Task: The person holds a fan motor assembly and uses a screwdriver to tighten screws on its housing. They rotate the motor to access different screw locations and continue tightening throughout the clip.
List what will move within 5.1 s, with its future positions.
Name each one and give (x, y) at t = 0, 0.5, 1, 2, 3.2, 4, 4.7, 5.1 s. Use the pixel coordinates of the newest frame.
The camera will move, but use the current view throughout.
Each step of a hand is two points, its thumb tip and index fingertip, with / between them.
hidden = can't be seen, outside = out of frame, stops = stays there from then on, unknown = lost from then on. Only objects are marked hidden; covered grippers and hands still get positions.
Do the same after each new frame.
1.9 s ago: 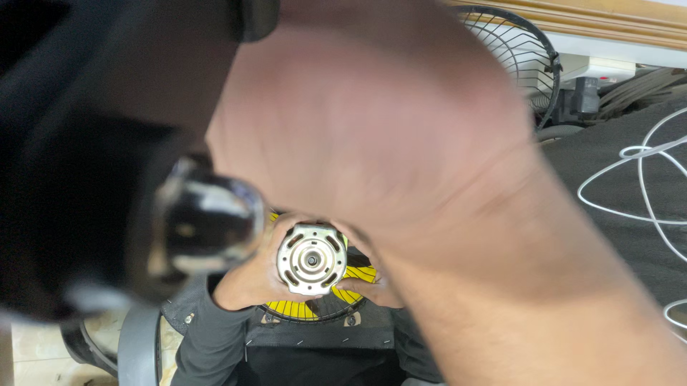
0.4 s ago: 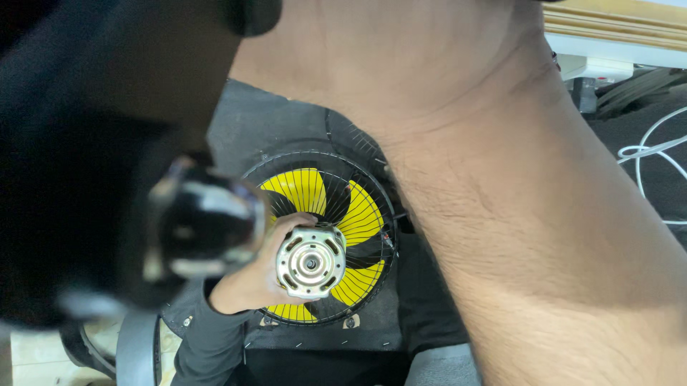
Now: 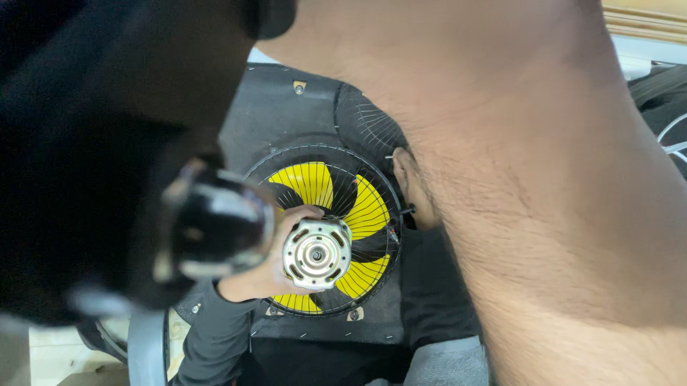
red and black screwdriver: (394, 235) (394, 235) (394, 235) (394, 235) (394, 235) (404, 235) (429, 264) (366, 325)
right hand: (390, 163)/(396, 147) (391, 164)/(389, 155) (406, 159)/(406, 155) (348, 294)/(339, 284) (401, 238)/(401, 216) (417, 248)/(414, 224) (444, 288)/(442, 269) (350, 309)/(344, 300)

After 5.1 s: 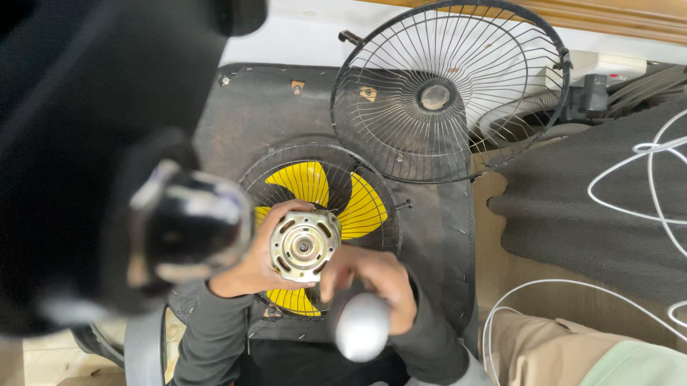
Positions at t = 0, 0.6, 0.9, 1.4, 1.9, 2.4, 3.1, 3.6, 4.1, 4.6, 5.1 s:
fan motor assembly with yellow blades and wire guard: (308, 239) (308, 238) (309, 237) (309, 239) (312, 234) (316, 229) (316, 229) (316, 227) (317, 225) (322, 223) (322, 222)
red and black screwdriver: (357, 313) (367, 292) (347, 298) (361, 295) (345, 306) (343, 306) (356, 302) (402, 268) (397, 272) (370, 308) (372, 304)
left hand: (311, 286)/(301, 206) (314, 285)/(301, 204) (315, 284)/(302, 203) (316, 287)/(302, 205) (326, 290)/(324, 261) (332, 268)/(328, 266) (341, 266)/(335, 258) (343, 265)/(349, 250) (348, 262)/(348, 249) (351, 258)/(348, 250) (352, 256)/(349, 249)
right hand: (342, 299)/(337, 290) (340, 282)/(332, 284) (326, 293)/(325, 279) (327, 306)/(324, 273) (333, 278)/(335, 267) (329, 280)/(331, 271) (343, 270)/(340, 262) (352, 261)/(345, 257) (345, 268)/(354, 250) (340, 267)/(352, 254) (341, 263)/(355, 249)

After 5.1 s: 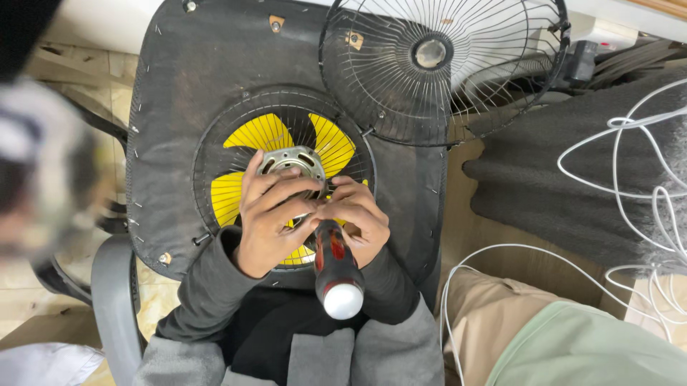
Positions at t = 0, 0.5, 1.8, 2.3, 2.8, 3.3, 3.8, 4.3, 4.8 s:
red and black screwdriver: (335, 263) (346, 251) (337, 262) (335, 262) (328, 261) (333, 257) (350, 242) (379, 185) (359, 216)
right hand: (308, 223)/(322, 209) (316, 221)/(327, 212) (311, 228)/(322, 212) (311, 224)/(323, 211) (311, 223)/(323, 210) (308, 226)/(323, 210) (313, 223)/(325, 206) (336, 206)/(335, 197) (321, 213)/(324, 208)

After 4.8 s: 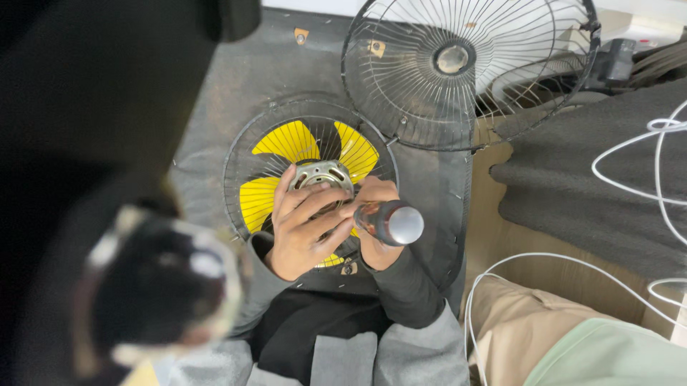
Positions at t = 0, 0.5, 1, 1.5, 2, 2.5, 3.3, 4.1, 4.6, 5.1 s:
red and black screwdriver: (383, 221) (367, 237) (377, 249) (390, 250) (400, 250) (361, 263) (336, 268) (375, 266) (366, 265) (373, 260)
left hand: (353, 223)/(352, 210) (347, 221)/(349, 209) (347, 219)/(346, 209) (351, 229)/(350, 217) (352, 226)/(349, 219) (342, 232)/(345, 222) (339, 229)/(342, 221) (348, 234)/(345, 222) stops
right hand: (345, 217)/(349, 212) (341, 223)/(351, 212) (344, 231)/(351, 213) (344, 233)/(353, 217) (346, 236)/(351, 223) (343, 235)/(352, 221) (345, 234)/(345, 221) (339, 243)/(350, 227) (336, 246)/(350, 227) (344, 233)/(349, 224)

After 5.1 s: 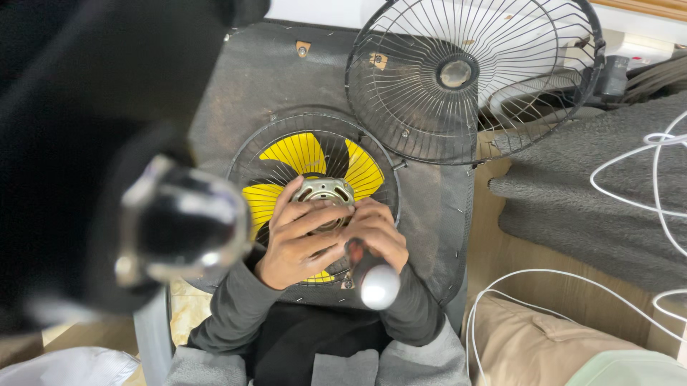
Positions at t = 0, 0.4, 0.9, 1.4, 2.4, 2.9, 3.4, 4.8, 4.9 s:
red and black screwdriver: (370, 271) (375, 275) (386, 266) (390, 278) (376, 270) (390, 247) (392, 245) (372, 261) (372, 258)
left hand: (347, 244)/(343, 235) (349, 243)/(350, 230) (352, 243)/(347, 228) (349, 243)/(350, 229) (349, 246)/(349, 229) (351, 242)/(351, 228) (354, 240)/(352, 225) (348, 237)/(343, 225) (347, 238)/(344, 225)

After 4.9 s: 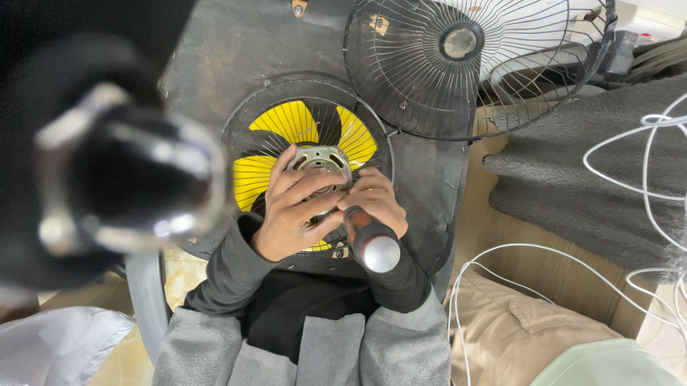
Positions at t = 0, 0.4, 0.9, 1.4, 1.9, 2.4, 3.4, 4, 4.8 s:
red and black screwdriver: (368, 236) (371, 245) (379, 253) (373, 256) (375, 256) (362, 248) (386, 230) (386, 220) (375, 236)
right hand: (334, 218)/(346, 203) (336, 232)/(350, 206) (341, 234)/(350, 212) (345, 243)/(352, 216) (341, 228)/(352, 214) (336, 227)/(353, 207) (341, 220)/(352, 206) (340, 217)/(353, 201) (338, 220)/(349, 209)

